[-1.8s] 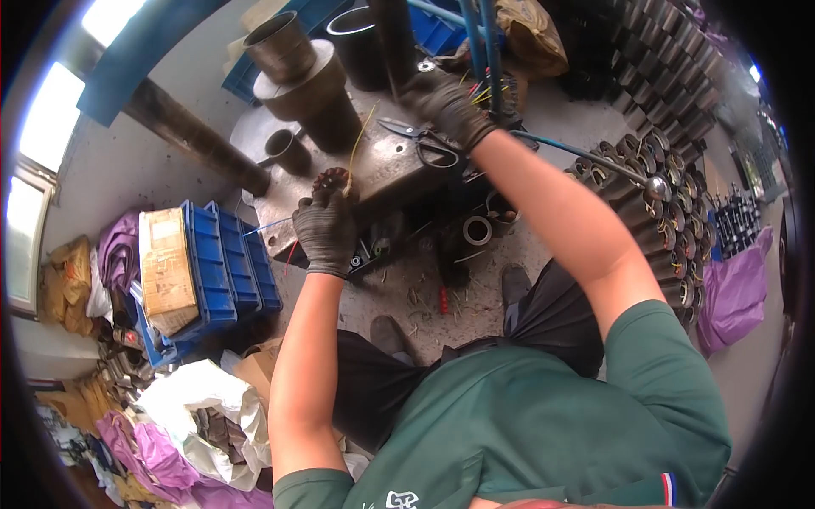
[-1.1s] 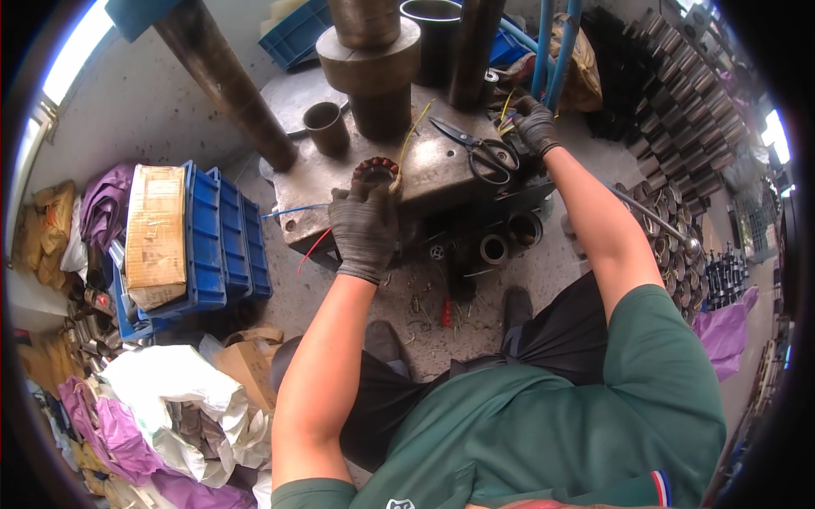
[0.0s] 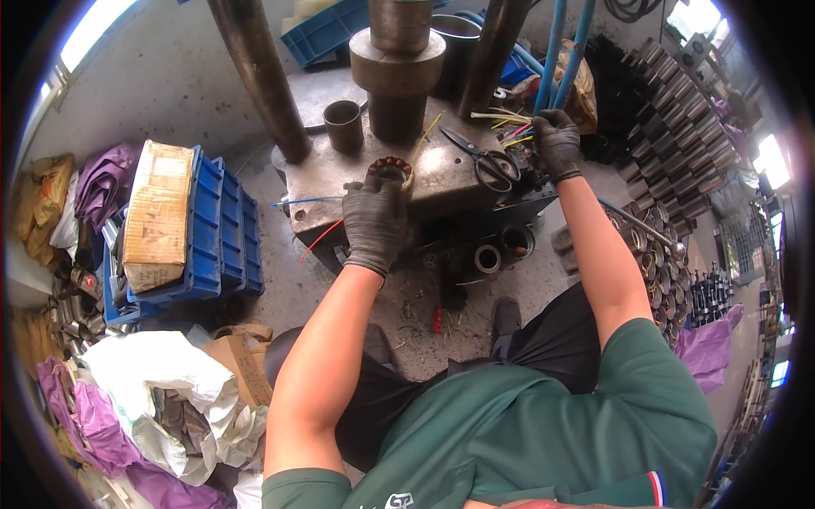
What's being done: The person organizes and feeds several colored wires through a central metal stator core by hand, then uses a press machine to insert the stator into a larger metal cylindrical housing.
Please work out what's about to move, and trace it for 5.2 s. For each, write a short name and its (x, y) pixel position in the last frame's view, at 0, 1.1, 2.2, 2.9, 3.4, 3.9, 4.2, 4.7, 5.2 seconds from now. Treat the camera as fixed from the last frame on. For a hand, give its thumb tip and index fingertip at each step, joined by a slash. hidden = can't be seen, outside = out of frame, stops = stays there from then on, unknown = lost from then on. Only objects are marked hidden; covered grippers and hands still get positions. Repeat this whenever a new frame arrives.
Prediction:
white zip tie: (502, 116) (426, 139) (465, 97) (432, 217) (427, 214) (428, 209) (419, 209) (412, 186) (413, 184)
left hand: (399, 192)/(399, 185) (399, 190)/(398, 185) (401, 190)/(397, 185) (391, 194)/(393, 185) (389, 196)/(390, 185) (388, 196)/(389, 186) (387, 190)/(386, 185) (388, 186)/(383, 179) (399, 186)/(404, 176)
right hand: (533, 118)/(535, 116) (437, 144)/(430, 130) (465, 104)/(460, 101) (457, 223)/(446, 216) (445, 218)/(434, 213) (446, 214)/(437, 208) (436, 215)/(427, 208) (415, 195)/(406, 191) (421, 188)/(412, 186)

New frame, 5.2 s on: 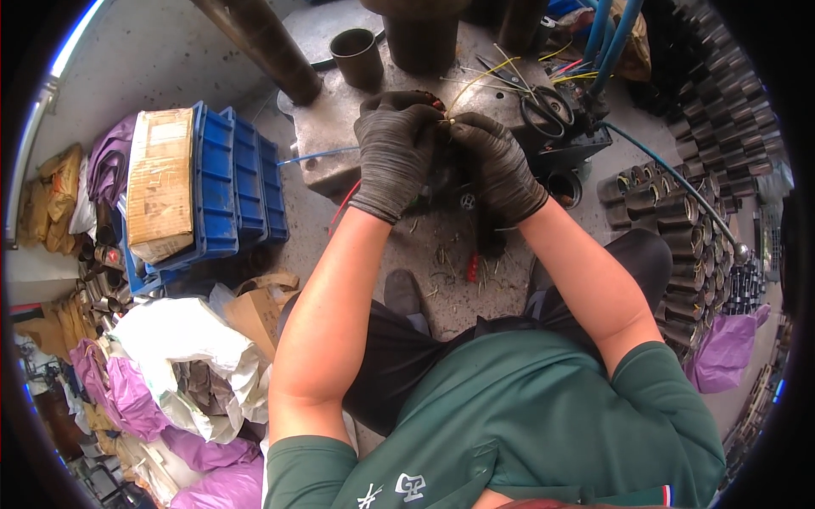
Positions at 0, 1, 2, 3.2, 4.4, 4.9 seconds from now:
left hand: (430, 125)/(435, 113) (425, 131)/(436, 118) (425, 133)/(426, 110) (427, 137)/(424, 126) (431, 148)/(429, 125) (434, 134)/(432, 115)
right hand: (456, 129)/(444, 126) (444, 135)/(436, 134) (451, 131)/(448, 138) (460, 149)/(452, 159) (457, 99)/(459, 121) (456, 121)/(457, 139)

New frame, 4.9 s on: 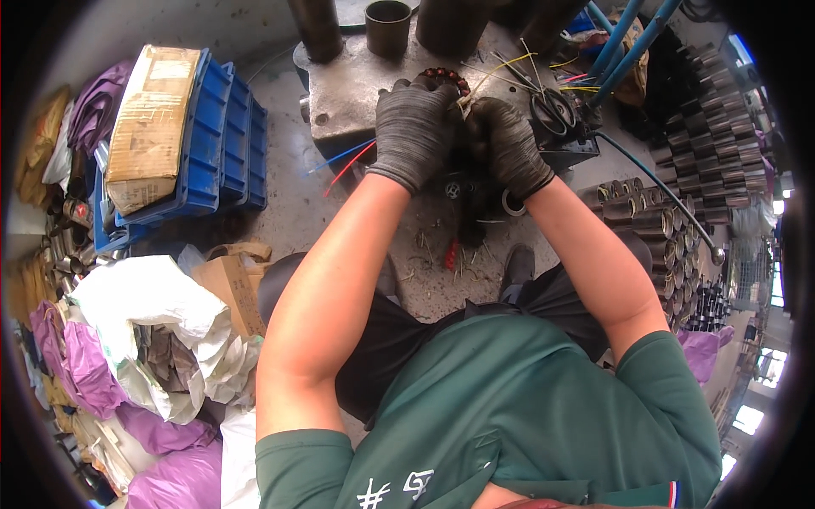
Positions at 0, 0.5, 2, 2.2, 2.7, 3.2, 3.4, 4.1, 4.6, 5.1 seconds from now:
copper-wound stator with colored wires: (444, 87) (443, 84) (426, 82) (424, 83) (426, 81) (424, 85) (425, 84) (424, 85) (429, 83) (414, 89)
white zip tie: (465, 107) (462, 109) (449, 96) (444, 98) (444, 99) (416, 75) (418, 74) (416, 75) (412, 62) hidden
white zip tie: (532, 61) (532, 61) (532, 61) (532, 61) (561, 47) (519, 111) (500, 109) (488, 115) (487, 108) (485, 98)
left hand: (452, 111)/(453, 93) (457, 116)/(454, 101) (432, 103)/(433, 94) (432, 103)/(433, 87) (442, 103)/(436, 87) (430, 97)/(425, 85) (434, 97)/(427, 86) (428, 99)/(427, 86) (436, 96)/(430, 85) (411, 88)/(405, 84)
right hand: (477, 102)/(475, 118) (472, 102)/(474, 115) (525, 61)/(525, 51) (539, 49)/(538, 41) (544, 62)/(543, 51) (520, 128)/(505, 119) (500, 123)/(487, 116) (487, 125)/(475, 116) (487, 119)/(474, 110) (462, 116)/(449, 104)

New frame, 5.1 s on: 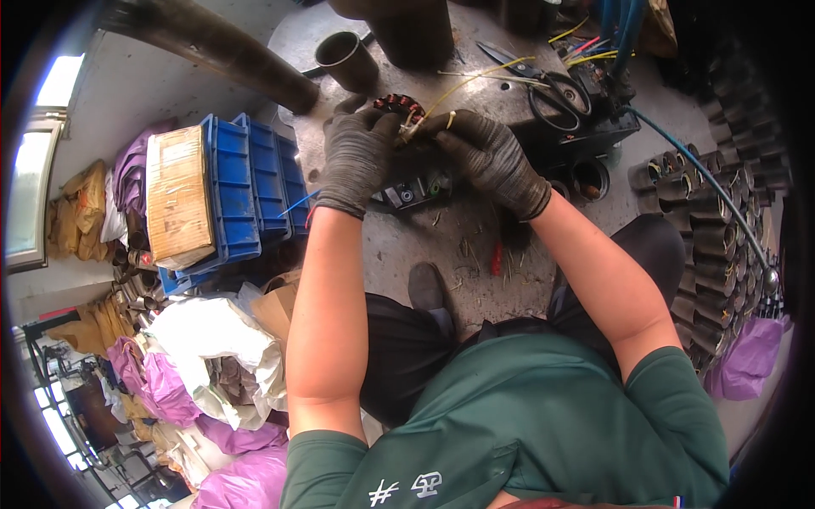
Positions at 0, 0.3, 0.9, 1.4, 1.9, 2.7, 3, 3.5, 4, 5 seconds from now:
copper-wound stator with colored wires: (397, 116) (398, 115) (410, 122) (406, 109) (408, 109) (414, 116) (419, 113) (432, 105) (427, 109) (425, 111)
white zip tie: hidden hidden hidden (441, 163) (436, 165) (441, 172) (443, 170) (452, 161) (460, 152) (470, 171)
white zip tie: (447, 123) (453, 130) (427, 125) (432, 123) (429, 115) (430, 117) (432, 117) (435, 109) (434, 107) (462, 131)
left hand: (391, 118)/(388, 111) (394, 121)/(388, 113) (410, 117)/(417, 108) (418, 129)/(432, 116) (421, 129)/(436, 115) (419, 131)/(429, 101) (420, 132)/(431, 100) (425, 124)/(428, 97) (435, 121)/(430, 94) (439, 126)/(438, 112)
right hand: (439, 143)/(424, 131) (443, 146)/(428, 130) (446, 129)/(431, 116) (439, 133)/(433, 100) (434, 134)/(423, 105) (438, 128)/(429, 98) (438, 127)/(426, 97) (433, 114)/(433, 89) (435, 108)/(429, 87) (488, 126)/(479, 123)

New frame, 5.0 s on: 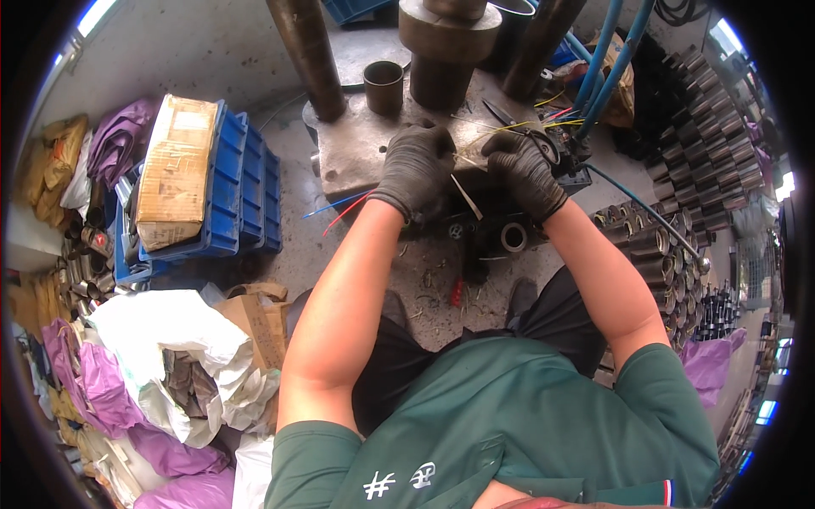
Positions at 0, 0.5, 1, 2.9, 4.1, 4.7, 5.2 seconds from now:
white zip tie: (466, 196) hidden hidden hidden (455, 175) stops
left hand: (448, 156)/(448, 145) (450, 167)/(446, 147) (451, 164)/(446, 152) (443, 162)/(432, 152) (506, 164)/(498, 128) (501, 166)/(495, 126) (483, 183)/(489, 169)
right hand: (490, 161)/(483, 158) (468, 149)/(468, 147) (469, 171)/(468, 171) (511, 139)/(509, 134) (565, 117)/(567, 119) (557, 115)/(560, 119) (566, 121)/(563, 116)

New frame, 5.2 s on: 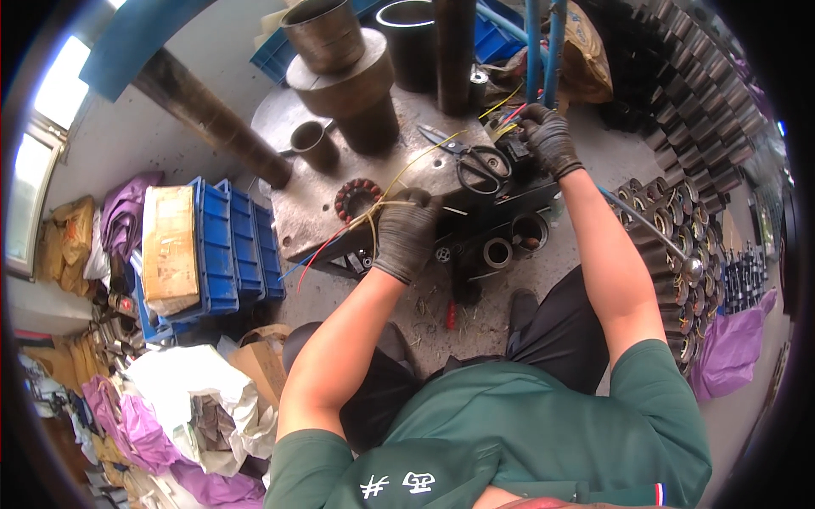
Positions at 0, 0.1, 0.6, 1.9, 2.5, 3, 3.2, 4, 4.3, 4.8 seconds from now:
copper-wound stator with colored wires: (359, 202) (359, 202) (359, 202) (369, 195) stops
white zip tie: (396, 204) (396, 204) (396, 204) (421, 205) stops
white zip tie: (452, 211) (456, 213) (449, 300) (409, 259) (405, 258) (404, 261) (405, 258) (399, 242) (392, 240) (382, 213)
left hand: (434, 214)/(438, 199) (440, 221)/(445, 208) (432, 273)/(433, 265) (371, 218)/(373, 202) (369, 220)/(370, 207) (365, 219)/(364, 205) (365, 219)/(364, 205) (368, 203)/(371, 194) (373, 208)/(374, 199) (377, 213)/(375, 203)
right hand: (523, 119)/(519, 115) (516, 124)/(511, 117) (445, 277)/(437, 277) (409, 252)/(406, 264) (406, 247)/(402, 263) (404, 250)/(400, 266) (405, 248)/(401, 264) (387, 224)/(378, 221) (391, 233)/(377, 226) (388, 219)/(378, 226)

